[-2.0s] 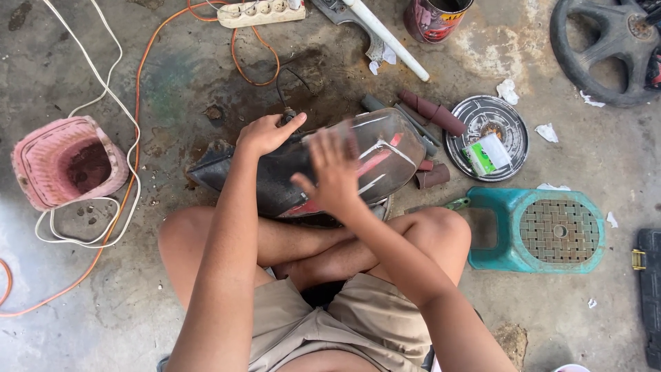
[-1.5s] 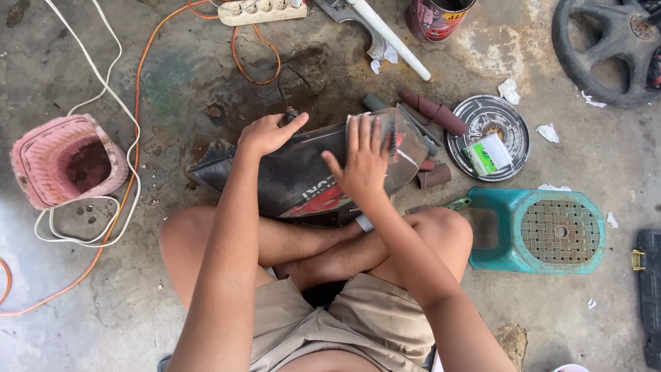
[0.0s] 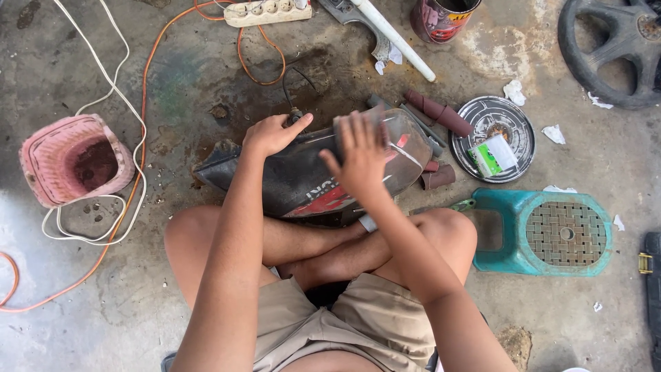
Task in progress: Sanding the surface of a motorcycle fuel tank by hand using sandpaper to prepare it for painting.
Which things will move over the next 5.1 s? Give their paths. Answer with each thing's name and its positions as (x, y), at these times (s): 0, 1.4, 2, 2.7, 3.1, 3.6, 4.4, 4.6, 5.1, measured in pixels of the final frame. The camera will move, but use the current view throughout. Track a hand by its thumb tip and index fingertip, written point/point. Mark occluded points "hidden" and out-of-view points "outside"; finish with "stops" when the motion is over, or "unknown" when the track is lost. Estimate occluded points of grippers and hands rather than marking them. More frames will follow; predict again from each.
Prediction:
folded sheet of sandpaper: (360, 134) (336, 146) (367, 131) (357, 141) (373, 132) (370, 132) (355, 142) (322, 151) (319, 151)
right hand: (320, 155)/(341, 118) (297, 179)/(313, 138) (326, 148)/(350, 116) (314, 164)/(339, 124) (332, 150)/(355, 118) (332, 150)/(352, 117) (310, 164)/(337, 125) (286, 193)/(297, 147) (280, 195)/(295, 146)

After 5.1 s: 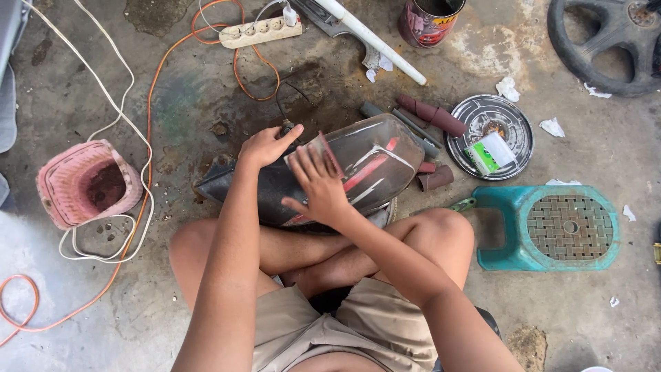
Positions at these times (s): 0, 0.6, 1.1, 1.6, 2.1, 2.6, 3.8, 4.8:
folded sheet of sandpaper: (314, 159) (313, 158) (353, 141) (382, 138) (383, 136) (331, 147) (333, 145) (343, 142)
right hand: (279, 204)/(291, 156) (281, 201)/(289, 155) (310, 165)/(337, 124) (333, 151)/(367, 119) (339, 146)/(366, 117) (293, 182)/(310, 140) (295, 178)/(311, 138) (306, 171)/(324, 131)

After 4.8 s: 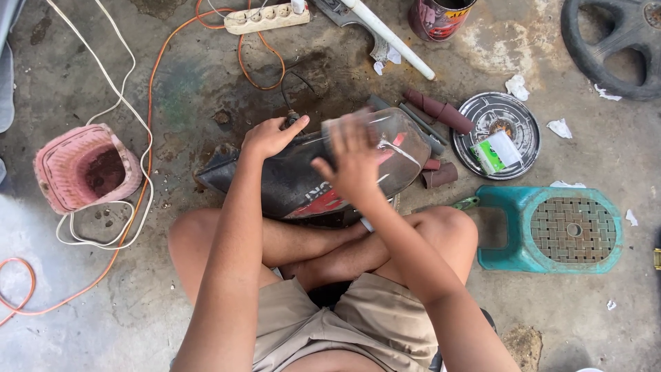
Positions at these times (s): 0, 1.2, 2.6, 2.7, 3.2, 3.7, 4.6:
folded sheet of sandpaper: (349, 135) (333, 150) (351, 150) (376, 138) (372, 138) (341, 147) (342, 150)
left hand: (309, 117)/(285, 122) (314, 118)/(288, 124) (286, 157)/(281, 144) (286, 158)/(279, 143) (282, 151)/(278, 141) stops
right hand: (310, 163)/(331, 123) (295, 181)/(311, 142) (315, 185)/(328, 145) (334, 155)/(358, 125) (329, 156)/(352, 125) (307, 182)/(318, 141) (308, 188)/(319, 144)

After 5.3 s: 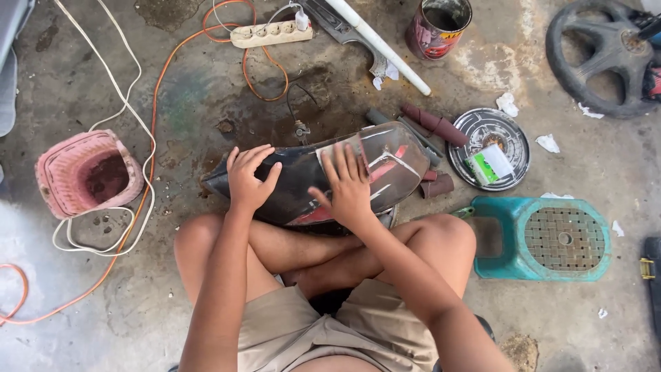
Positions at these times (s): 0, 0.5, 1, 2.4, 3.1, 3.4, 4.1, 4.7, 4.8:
folded sheet of sandpaper: (344, 160) (363, 136) (349, 147) (365, 135) (367, 134) (375, 131) (374, 132) (348, 144) (363, 135)
right hand: (306, 191)/(323, 152) (326, 150)/(347, 120) (311, 168)/(332, 135) (320, 156)/(341, 125) (321, 151)/(345, 121) (332, 144)/(353, 116) (333, 143)/(353, 118) (309, 170)/(327, 135) (324, 152)/(345, 123)

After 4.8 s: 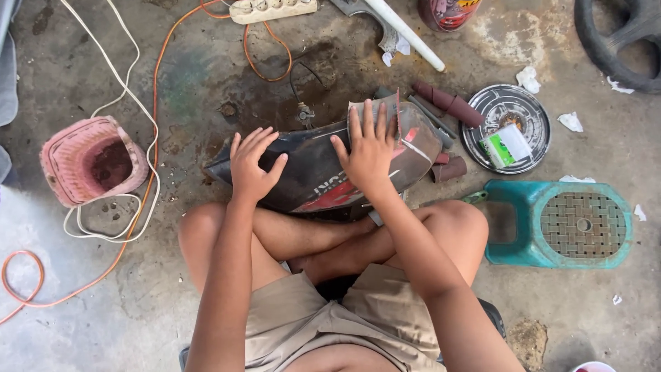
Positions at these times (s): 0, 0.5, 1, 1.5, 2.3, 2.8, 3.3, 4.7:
folded sheet of sandpaper: (373, 121) (354, 140) (359, 133) (384, 124) (353, 136) (359, 132) (370, 125) (332, 151)
right hand: (331, 139)/(354, 108) (310, 172)/(331, 131) (319, 162)/(339, 123) (338, 140)/(364, 109) (308, 169)/(331, 127) (322, 158)/(341, 122) (328, 144)/(352, 111) (299, 188)/(309, 147)

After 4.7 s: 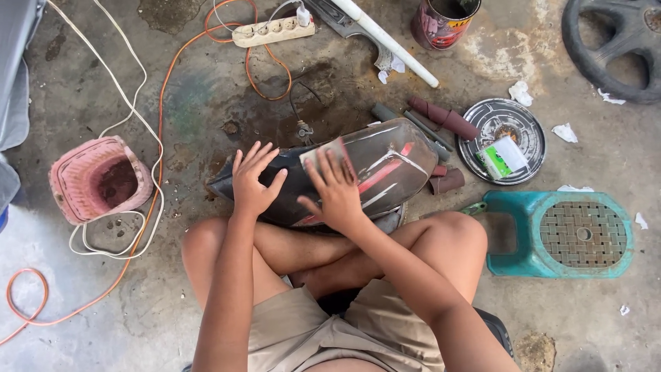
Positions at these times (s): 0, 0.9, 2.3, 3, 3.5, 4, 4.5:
folded sheet of sandpaper: (328, 164) (334, 158) (347, 147) (370, 134) (336, 152) (397, 133) (345, 151)
right hand: (297, 201)/(307, 161) (301, 189)/(313, 151) (313, 178)/(329, 141) (328, 155)/(351, 124) (306, 183)/(320, 145) (348, 149)/(376, 120) (309, 178)/(330, 140)

